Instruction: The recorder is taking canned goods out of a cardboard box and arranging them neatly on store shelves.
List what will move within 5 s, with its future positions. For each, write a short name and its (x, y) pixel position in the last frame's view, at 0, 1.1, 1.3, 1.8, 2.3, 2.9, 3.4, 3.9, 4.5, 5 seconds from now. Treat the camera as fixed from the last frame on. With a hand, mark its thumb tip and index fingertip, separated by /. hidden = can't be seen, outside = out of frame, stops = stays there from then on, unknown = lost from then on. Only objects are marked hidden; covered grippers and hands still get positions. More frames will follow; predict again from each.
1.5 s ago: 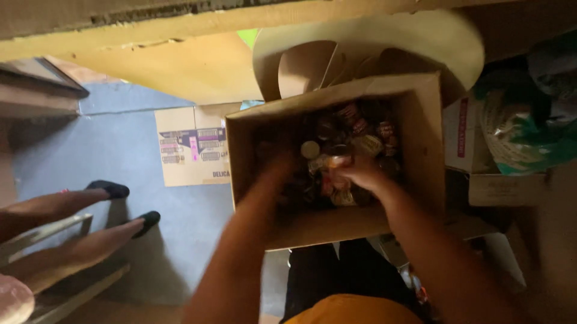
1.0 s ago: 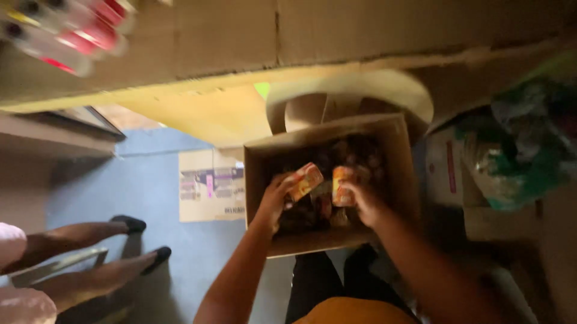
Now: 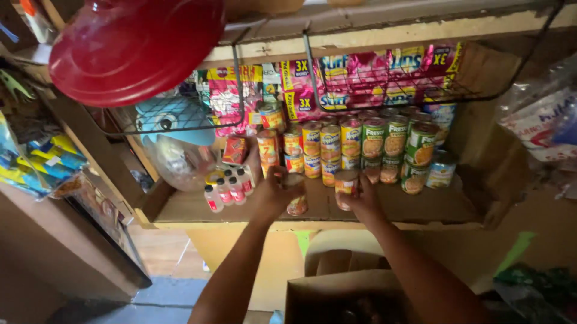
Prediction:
orange Lucky 7 can: (295, 194) (293, 174) (291, 174) (291, 170) stops
orange Lucky 7 can: (346, 190) (291, 148) (290, 148) (290, 138) stops
left hand: (303, 188)/(286, 172) (293, 179)/(280, 163) (294, 177)/(279, 163) (289, 170)/(286, 166) (293, 172)/(286, 172) outside (388, 290)/(390, 282) (374, 289)/(372, 279) (364, 322)/(360, 316) (370, 311)/(358, 291)
right hand: (337, 195)/(342, 176) (286, 160)/(293, 149) (285, 160)/(292, 147) (285, 155)/(301, 130) (303, 162)/(317, 139) (420, 301)/(418, 289) outside/(395, 311) (399, 307)/(395, 284) (384, 321)/(392, 299) (389, 295)/(397, 274)

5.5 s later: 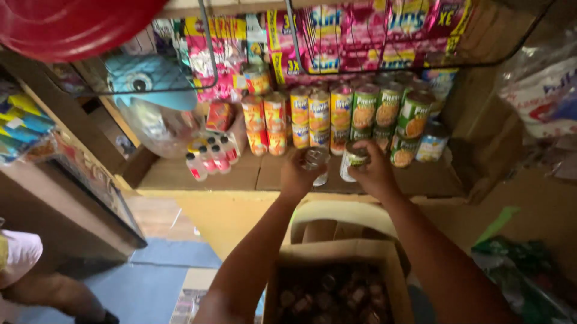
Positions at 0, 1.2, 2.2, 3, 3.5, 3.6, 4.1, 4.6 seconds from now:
white Young's Town can: (316, 166) (326, 172) (335, 176) (362, 174) (399, 190) (425, 157) outside outside
white Young's Town can: (354, 163) (334, 140) (339, 148) (365, 148) (407, 127) (441, 72) outside outside
left hand: (325, 166)/(313, 149) (326, 187)/(319, 153) (339, 190)/(331, 159) (371, 189)/(349, 170) (406, 203)/(383, 157) (428, 176)/(403, 124) outside outside
right hand: (349, 169)/(355, 148) (334, 152)/(337, 130) (335, 170)/(343, 149) (367, 171)/(365, 153) (405, 170)/(407, 130) (438, 130)/(440, 85) outside outside

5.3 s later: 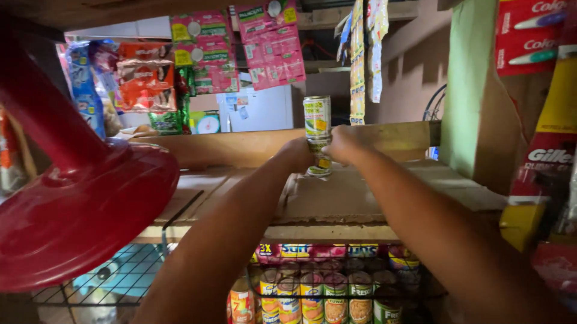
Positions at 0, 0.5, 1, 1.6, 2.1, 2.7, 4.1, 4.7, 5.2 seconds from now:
white Young's Town can: (319, 157) (328, 142) stops
white Young's Town can: (317, 117) (322, 68) stops
left hand: (317, 166)/(311, 158) (313, 163)/(306, 150) outside outside outside outside outside outside outside
right hand: (323, 151)/(333, 148) (336, 134)/(345, 122) outside outside outside outside outside outside outside

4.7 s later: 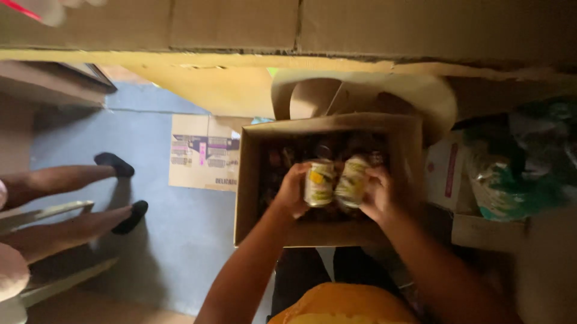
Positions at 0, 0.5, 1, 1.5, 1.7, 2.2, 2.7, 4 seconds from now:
white Young's Town can: (319, 183) (320, 176) (454, 153) hidden hidden hidden hidden hidden
white Young's Town can: (352, 182) (371, 193) outside hidden hidden hidden hidden hidden
right hand: (365, 170)/(354, 160) (374, 174)/(358, 147) outside unknown

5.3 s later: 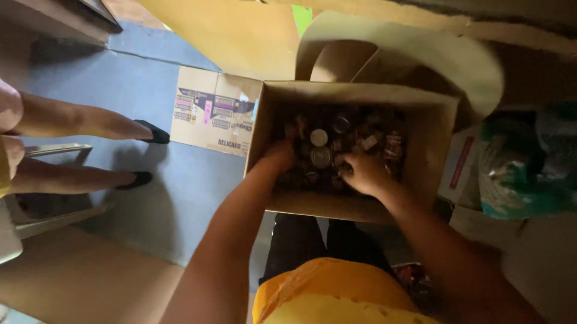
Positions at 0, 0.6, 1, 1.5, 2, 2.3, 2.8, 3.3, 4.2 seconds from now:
green Young's Town can: hidden hidden hidden (309, 161) (344, 103) outside outside hidden hidden
red Young's Town can: hidden (333, 161) (347, 160) (355, 151) (417, 115) outside outside hidden hidden
left hand: (301, 153)/(299, 139) (326, 141)/(330, 138) (334, 143)/(336, 137) (321, 156)/(322, 143) (342, 102)/(360, 86) outside outside (322, 138)/(321, 130) (305, 161)/(307, 153)
right hand: (342, 174)/(337, 159) (326, 176)/(326, 161) (337, 173)/(343, 168) (346, 160)/(348, 165) (388, 118)/(383, 84) (444, 24)/outside outside (348, 137)/(353, 121) (326, 156)/(330, 140)

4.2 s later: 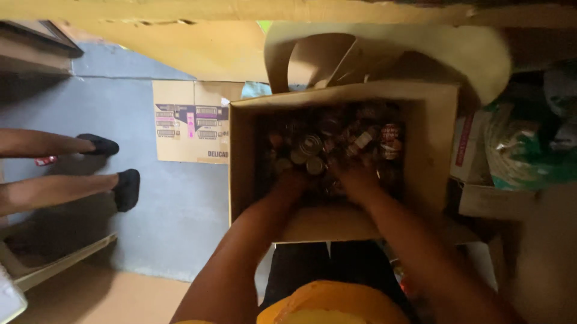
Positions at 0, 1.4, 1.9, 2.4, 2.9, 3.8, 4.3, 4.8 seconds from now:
green Young's Town can: hidden (420, 52) (469, 43) (517, 44) outside outside outside hidden
left hand: (309, 183)/(310, 174) (441, 71)/outside (477, 64)/outside outside outside (378, 16)/outside (388, 15)/outside unknown
right hand: (330, 177)/(333, 158) outside (415, 114)/(495, 1) (487, 81)/(502, 18) (497, 12)/outside outside outside unknown

